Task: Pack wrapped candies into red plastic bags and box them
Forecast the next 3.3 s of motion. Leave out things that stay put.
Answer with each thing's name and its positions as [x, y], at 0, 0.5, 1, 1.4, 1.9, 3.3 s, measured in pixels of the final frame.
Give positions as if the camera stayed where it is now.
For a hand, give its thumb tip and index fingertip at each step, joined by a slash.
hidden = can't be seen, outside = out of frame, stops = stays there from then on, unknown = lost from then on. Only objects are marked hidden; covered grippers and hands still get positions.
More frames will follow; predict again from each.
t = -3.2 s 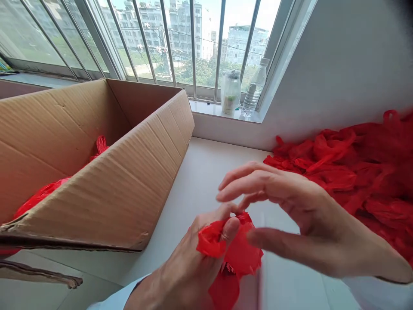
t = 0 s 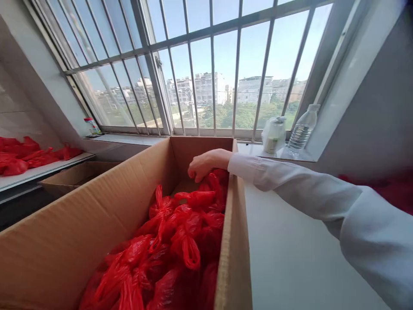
red plastic candy bag: hidden outside [394, 256] outside outside [348, 308]

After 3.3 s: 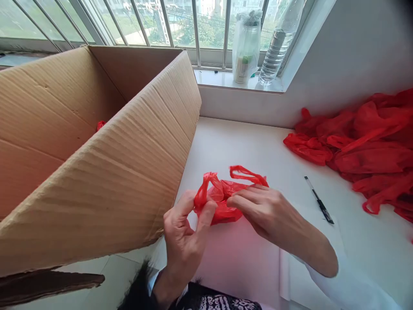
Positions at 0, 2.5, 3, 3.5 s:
red plastic candy bag: [225, 200] [246, 218] [246, 215] [233, 224]
left hand: [210, 201]/[216, 207] [225, 245]/[206, 192] [205, 253]/[207, 235] [292, 230]/[283, 233]
right hand: [246, 207]/[231, 217] [269, 204]/[263, 213] [330, 212]/[317, 184] [289, 266]/[268, 249]

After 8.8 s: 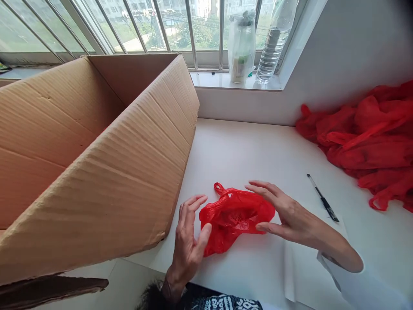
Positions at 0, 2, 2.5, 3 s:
red plastic candy bag: [232, 220] [252, 236] [238, 224] [252, 221]
left hand: [212, 217]/[210, 198] [177, 274]/[186, 237] [179, 182]/[205, 205] [257, 201]/[262, 213]
right hand: [255, 219]/[245, 190] [322, 223]/[312, 215] [335, 173]/[342, 176] [260, 208]/[237, 181]

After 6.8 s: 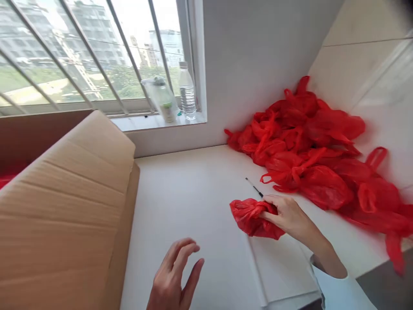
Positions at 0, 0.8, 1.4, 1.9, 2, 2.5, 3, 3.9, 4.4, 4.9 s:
red plastic candy bag: [254, 218] [186, 247] [180, 258] [194, 253] [193, 252] [197, 250] [193, 253] [212, 263] [225, 270] [211, 269]
left hand: [197, 262]/[202, 252] [182, 255]/[165, 244] [146, 289]/[170, 277] [158, 298]/[164, 253] [162, 296]/[162, 249] [163, 291]/[152, 245] outside/[160, 272] [181, 249]/[193, 252] [244, 262]/[239, 268] [213, 238]/[206, 255]
right hand: [258, 210]/[268, 216] [211, 228]/[214, 227] [210, 243]/[203, 242] [236, 225]/[226, 219] [230, 227]/[220, 224] [225, 239]/[219, 247] [216, 240]/[209, 236] [235, 220]/[237, 221] [218, 257]/[216, 271] [218, 238]/[222, 242]

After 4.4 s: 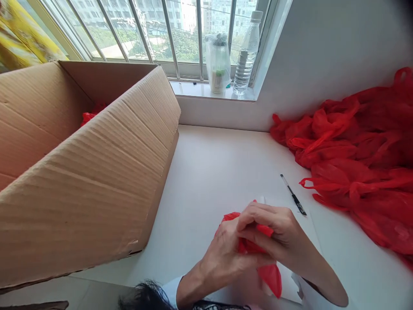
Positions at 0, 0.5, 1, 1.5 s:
red plastic candy bag: [257, 245] [240, 238] [216, 225] [223, 230]
left hand: [270, 247]/[263, 249] [243, 212]/[230, 223] [225, 227]/[234, 246] [212, 228]/[217, 231]
right hand: [245, 230]/[243, 241] [247, 214]/[250, 219] [243, 211]/[224, 209] [237, 218]/[229, 222]

